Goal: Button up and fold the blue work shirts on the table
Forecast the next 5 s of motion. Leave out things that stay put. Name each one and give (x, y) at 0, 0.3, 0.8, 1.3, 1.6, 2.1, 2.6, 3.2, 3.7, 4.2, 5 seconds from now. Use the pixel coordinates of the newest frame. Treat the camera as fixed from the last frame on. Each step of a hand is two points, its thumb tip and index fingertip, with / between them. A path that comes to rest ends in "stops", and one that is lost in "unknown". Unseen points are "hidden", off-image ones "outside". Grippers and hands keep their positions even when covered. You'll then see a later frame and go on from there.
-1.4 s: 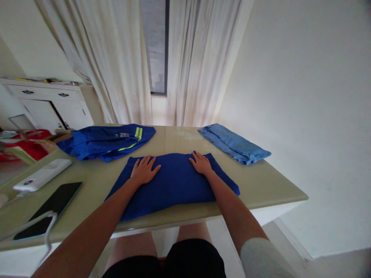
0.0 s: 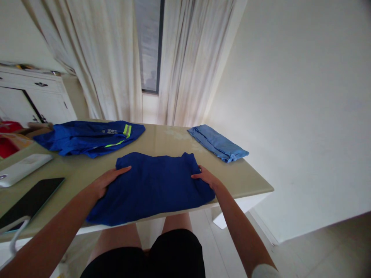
folded dark blue work shirt: (157, 185) (173, 196) (220, 140) stops
blue shirt with reflective stripe: (90, 137) (90, 137) (90, 137) (90, 137) (103, 140) (168, 163) (166, 169) (166, 149) (170, 172) (170, 166) (168, 171)
left hand: (133, 169)/(132, 174) (144, 172)/(144, 171) (222, 165)/(221, 166) (141, 148)/(139, 142) (137, 145)/(135, 149) (158, 165)/(158, 168) (131, 136)/(133, 142) (125, 111)/(127, 115) (146, 169)/(142, 158) (143, 185)/(145, 188) (146, 169)/(145, 162)
right hand: (191, 177)/(193, 168) (211, 180)/(208, 169) (222, 111)/(220, 115) (187, 167)/(186, 159) (189, 172)/(187, 166) (184, 176)/(185, 171) (194, 167)/(198, 158) (204, 137)/(203, 143) (186, 163)/(189, 151) (196, 121)/(195, 120) (210, 169)/(207, 163)

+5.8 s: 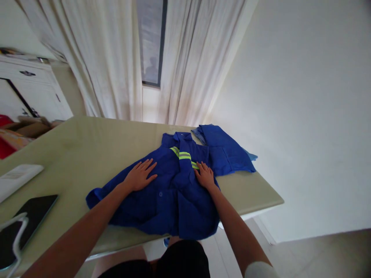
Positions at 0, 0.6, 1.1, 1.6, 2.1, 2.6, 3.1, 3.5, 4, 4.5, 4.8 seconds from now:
blue shirt with reflective stripe: (168, 189) (170, 199) (164, 190) (165, 184) (162, 181) (162, 190) (163, 188) (162, 189) (163, 187) (164, 188) (162, 177)
left hand: (156, 174)/(156, 162) (154, 186)/(148, 179) (137, 155)/(132, 147) (162, 156)/(157, 148) (156, 151)/(153, 145) (154, 164)/(150, 156) (158, 170)/(164, 166) (162, 165)/(163, 167) (161, 164)/(163, 167) (161, 162)/(164, 163) (158, 154)/(161, 153)
right hand: (195, 170)/(197, 163) (193, 163)/(194, 157) (192, 160)/(194, 155) (179, 155)/(182, 148) (170, 160)/(167, 156) (166, 171)/(165, 169) (167, 171)/(165, 169) (164, 168)/(163, 169) (164, 168)/(163, 169) (164, 164)/(168, 167) (162, 155)/(164, 155)

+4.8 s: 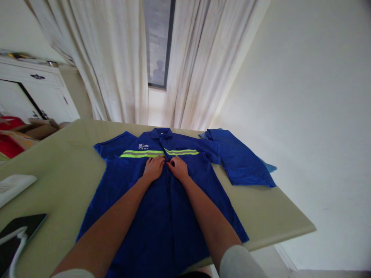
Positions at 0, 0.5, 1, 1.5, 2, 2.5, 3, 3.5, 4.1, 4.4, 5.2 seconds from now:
blue shirt with reflective stripe: (166, 189) (161, 192) (163, 191) (162, 193) (163, 193) (162, 192) (163, 190) (163, 189) (161, 175) (159, 178) (160, 179)
left hand: (162, 163)/(165, 161) (165, 161)/(166, 161) (166, 177)/(167, 178) (166, 177)/(167, 178) (167, 178)/(166, 179) (167, 176)/(165, 178) (165, 174)/(165, 177) (167, 175)/(167, 177) (166, 168)/(163, 169) (164, 171)/(160, 174) (163, 184)/(163, 186)
right hand: (167, 164)/(169, 165) (164, 185)/(165, 177) (169, 182)/(168, 175) (168, 185)/(169, 174) (171, 184)/(169, 181) (166, 184)/(168, 182) (166, 180)/(167, 181) (167, 181)/(170, 183) (161, 194)/(166, 175) (164, 194)/(163, 189) (164, 192)/(166, 190)

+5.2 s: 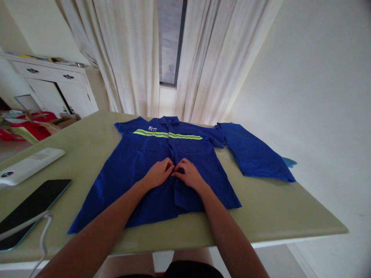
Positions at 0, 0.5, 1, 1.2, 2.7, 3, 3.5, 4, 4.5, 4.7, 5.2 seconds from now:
blue shirt with reflective stripe: (170, 163) (169, 163) (168, 162) (168, 163) (172, 165) (167, 175) (169, 192) (170, 186) stops
left hand: (173, 166)/(172, 169) (173, 164)/(172, 166) (174, 165)/(169, 172) (173, 163)/(169, 170) (175, 170)/(172, 158) (172, 184)/(172, 169) (173, 221)/(175, 200) (175, 168)/(174, 162) (173, 162)/(173, 164) stops
right hand: (173, 175)/(175, 172) (171, 180)/(173, 175) (173, 175)/(172, 175) (172, 173)/(171, 174) (195, 155)/(192, 153) (184, 178)/(179, 169) (175, 187)/(182, 183) (184, 161)/(182, 157) (175, 167)/(179, 164) (174, 166)/(177, 162) (177, 164)/(176, 158)

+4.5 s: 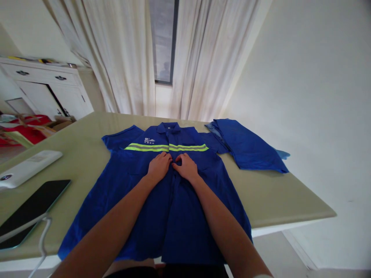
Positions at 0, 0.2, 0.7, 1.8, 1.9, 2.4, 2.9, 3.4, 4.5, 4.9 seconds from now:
left hand: (170, 159)/(170, 161) (171, 157)/(168, 160) (170, 157)/(169, 158) (170, 159)/(175, 156) (171, 159)/(176, 156) (174, 161)/(178, 156) (173, 162)/(174, 161) (169, 161)/(170, 159) stops
right hand: (173, 164)/(176, 161) (172, 163)/(175, 159) (174, 160)/(173, 155) (180, 157)/(176, 155) (180, 156)/(177, 155) (180, 156)/(178, 154) (181, 157)/(177, 155) (175, 162)/(173, 159) (177, 157)/(172, 154) (176, 157)/(175, 154)

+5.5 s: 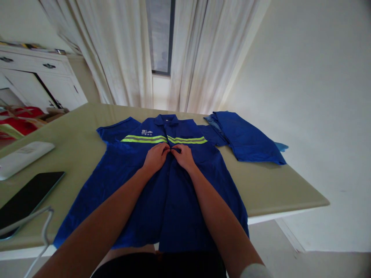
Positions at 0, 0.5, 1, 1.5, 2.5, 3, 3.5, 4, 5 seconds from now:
blue shirt with reflective stripe: (168, 175) (169, 176) (166, 175) (166, 176) (167, 175) (168, 175) (167, 173) (164, 164) (164, 168)
left hand: (168, 150)/(170, 150) (168, 150)/(168, 151) (168, 149)/(168, 150) (166, 150)/(167, 148) (169, 152)/(168, 151) (169, 152)/(169, 151) (168, 146)/(168, 145) (166, 138)/(167, 139) (166, 161)/(168, 160)
right hand: (172, 149)/(170, 148) (173, 148)/(170, 150) (171, 151)/(170, 150) (170, 151)/(169, 151) (171, 149)/(170, 149) (170, 149)/(170, 150) (171, 144)/(170, 145) (167, 155)/(167, 150) (170, 151)/(175, 148)

